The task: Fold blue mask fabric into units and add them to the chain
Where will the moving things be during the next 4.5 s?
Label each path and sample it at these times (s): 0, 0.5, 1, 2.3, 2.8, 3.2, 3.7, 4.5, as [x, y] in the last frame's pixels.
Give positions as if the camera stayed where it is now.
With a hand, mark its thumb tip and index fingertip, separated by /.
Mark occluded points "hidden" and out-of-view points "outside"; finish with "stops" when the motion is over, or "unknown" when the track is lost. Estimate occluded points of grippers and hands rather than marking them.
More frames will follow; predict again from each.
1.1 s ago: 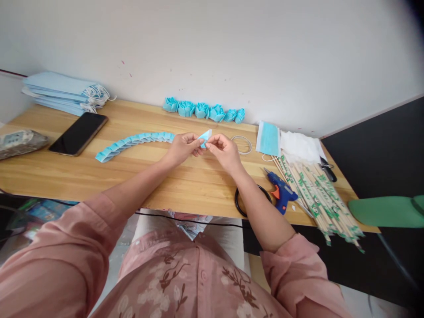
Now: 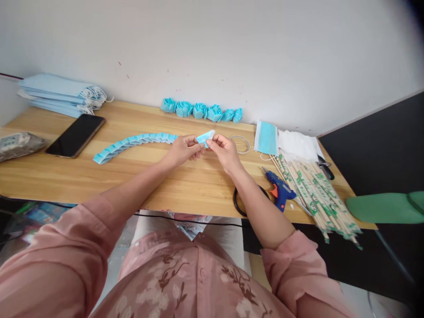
small blue mask fabric piece: [205, 138] [206, 137] [205, 137] [202, 140] [202, 140] [204, 146] [202, 153] [197, 157]
left hand: [207, 145]/[200, 149] [210, 140]/[201, 145] [208, 137]/[201, 143] [207, 137]/[202, 142] [208, 139]/[202, 143] [209, 145]/[203, 147] [206, 154]/[202, 156] [199, 161]/[194, 162]
right hand: [206, 140]/[208, 144] [206, 140]/[208, 143] [205, 141]/[209, 145] [211, 141]/[206, 141] [210, 138]/[208, 141] [212, 144]/[205, 141] [207, 154]/[203, 154] [202, 161]/[200, 161]

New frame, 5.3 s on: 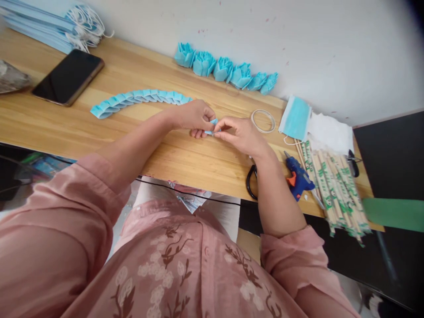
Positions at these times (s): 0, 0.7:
right hand: [214, 135]/[214, 135] [212, 134]/[211, 112]

